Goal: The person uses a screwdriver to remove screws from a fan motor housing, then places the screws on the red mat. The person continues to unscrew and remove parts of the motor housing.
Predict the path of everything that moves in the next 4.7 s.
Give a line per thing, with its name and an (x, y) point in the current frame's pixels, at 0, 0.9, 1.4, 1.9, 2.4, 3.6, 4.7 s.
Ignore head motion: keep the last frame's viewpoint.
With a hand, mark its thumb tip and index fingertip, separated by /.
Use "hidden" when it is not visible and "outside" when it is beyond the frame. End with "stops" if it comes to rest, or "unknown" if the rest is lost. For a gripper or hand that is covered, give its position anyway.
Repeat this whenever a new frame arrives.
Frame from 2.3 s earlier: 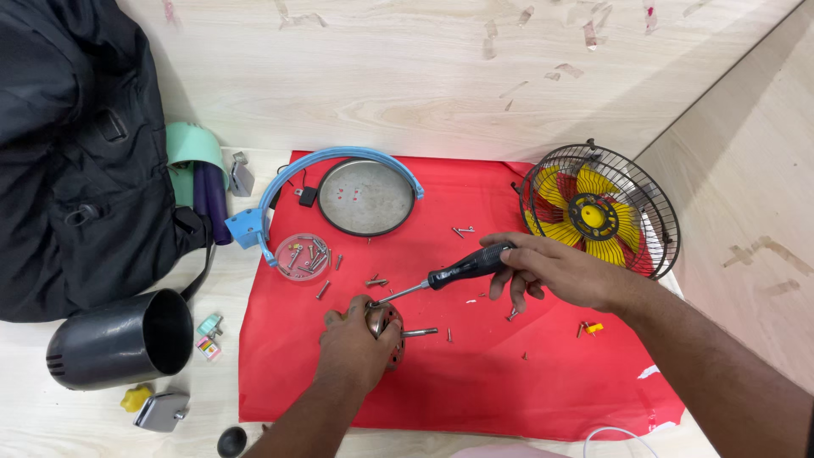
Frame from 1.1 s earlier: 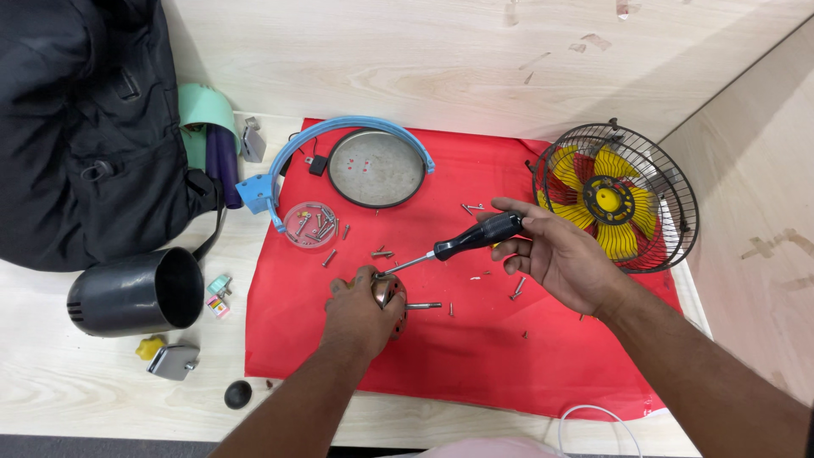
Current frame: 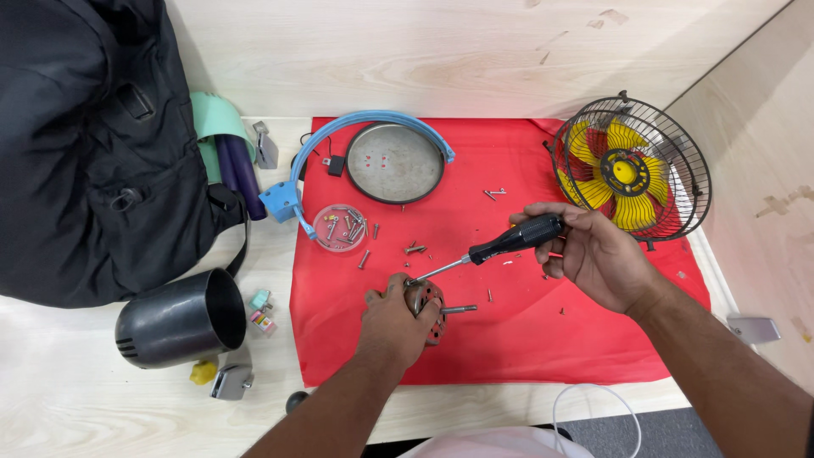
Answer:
black-handled screwdriver: (486, 252) (478, 256) (484, 266) (490, 262) (496, 262) (500, 252) (540, 244)
metal fan motor with shaft: (426, 310) (404, 299) (405, 310) (414, 310) (425, 305) (430, 292) (475, 294)
left hand: (437, 306)/(406, 279) (414, 293)/(390, 270) (415, 304)/(391, 278) (426, 305)/(409, 286) (436, 297)/(397, 266) (442, 288)/(415, 266) (486, 290)/(453, 272)
right hand: (570, 215)/(530, 212) (567, 238)/(531, 226) (577, 237)/(535, 239) (583, 236)/(544, 229) (585, 239)/(542, 232) (550, 245)/(538, 234) (583, 243)/(574, 223)

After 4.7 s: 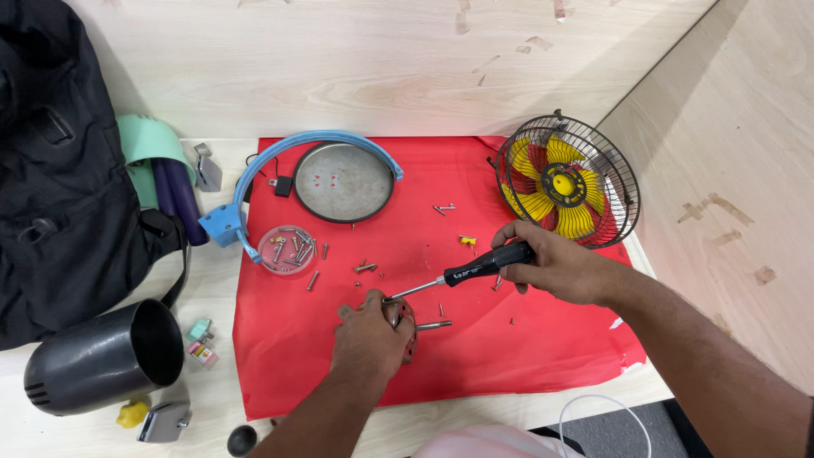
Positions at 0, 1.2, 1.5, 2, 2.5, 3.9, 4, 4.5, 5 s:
left hand: (409, 321)/(380, 302) (403, 322)/(360, 297) (405, 322)/(363, 309) (407, 322)/(363, 312) (407, 324)/(375, 307) (407, 322)/(378, 308) (408, 321)/(378, 308) (407, 323)/(374, 306) (412, 318)/(369, 300)
right hand: (500, 273)/(494, 252) (491, 261)/(502, 268) (508, 281)/(498, 259) (499, 277)/(495, 264) (496, 266)/(507, 270) (508, 269)/(497, 256) (510, 268)/(492, 246) (500, 246)/(511, 265) (516, 244)/(483, 226)

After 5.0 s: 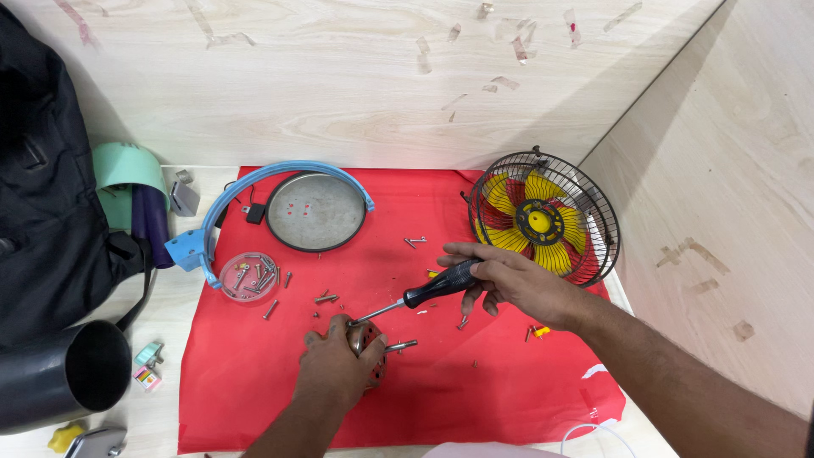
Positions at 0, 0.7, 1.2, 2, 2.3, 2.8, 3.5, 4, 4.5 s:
black-handled screwdriver: (420, 295) (420, 296) (447, 260) (446, 255) (442, 258) (436, 279) (433, 301) stops
metal fan motor with shaft: (366, 349) (364, 352) (374, 299) (364, 287) (362, 289) (365, 312) (371, 346) stops
left hand: (385, 342)/(346, 324) (378, 374)/(348, 323) (387, 320)/(357, 270) (383, 309)/(324, 251) (380, 311)/(332, 258) (377, 330)/(345, 277) (382, 370)/(352, 318) (385, 372)/(358, 325) (383, 366)/(349, 321)
right hand: (478, 266)/(449, 248) (470, 259)/(448, 265) (501, 254)/(487, 236) (494, 268)/(493, 242) (486, 255)/(495, 270) (482, 300)/(473, 269) (473, 308)/(471, 283) (470, 295)/(468, 262) (466, 296)/(465, 277)

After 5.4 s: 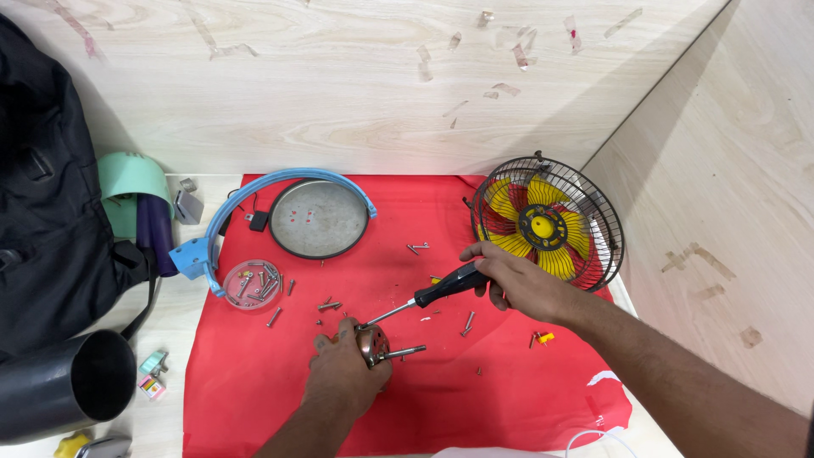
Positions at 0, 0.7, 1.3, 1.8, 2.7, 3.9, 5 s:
right hand: (481, 261)/(464, 263) (476, 244)/(500, 296) (476, 231)/(442, 222) (486, 238)/(457, 236) (491, 241)/(452, 235) (492, 243)/(454, 241) (492, 245)/(452, 235)

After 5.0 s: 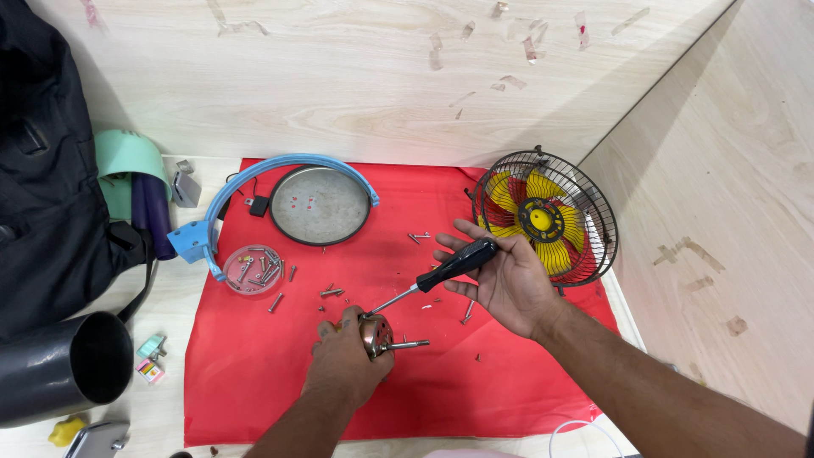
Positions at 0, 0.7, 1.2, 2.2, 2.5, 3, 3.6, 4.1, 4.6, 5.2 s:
right hand: (498, 234)/(456, 223) (490, 227)/(458, 232) (491, 222)/(459, 232) (489, 224)/(455, 230) (490, 227)/(463, 228) (474, 251)/(469, 261) (469, 256)/(472, 261) (470, 247)/(477, 261) (471, 243)/(463, 251) (469, 240)/(467, 257)

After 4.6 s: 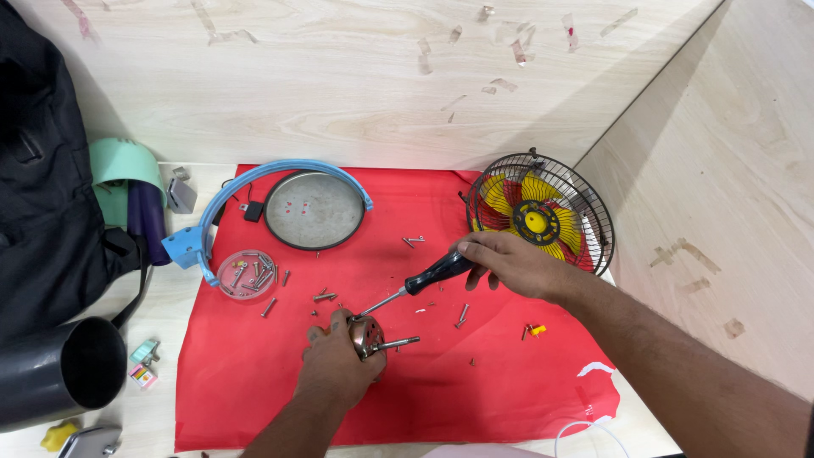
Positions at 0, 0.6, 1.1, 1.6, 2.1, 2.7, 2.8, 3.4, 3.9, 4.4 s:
right hand: (461, 246)/(455, 254) (459, 243)/(458, 261) (470, 255)/(444, 240) (480, 238)/(441, 241) (478, 234)/(444, 234) (473, 231)/(445, 231) (471, 232)/(445, 235) (458, 263)/(443, 248) (452, 260)/(447, 254) (449, 250)/(451, 263)

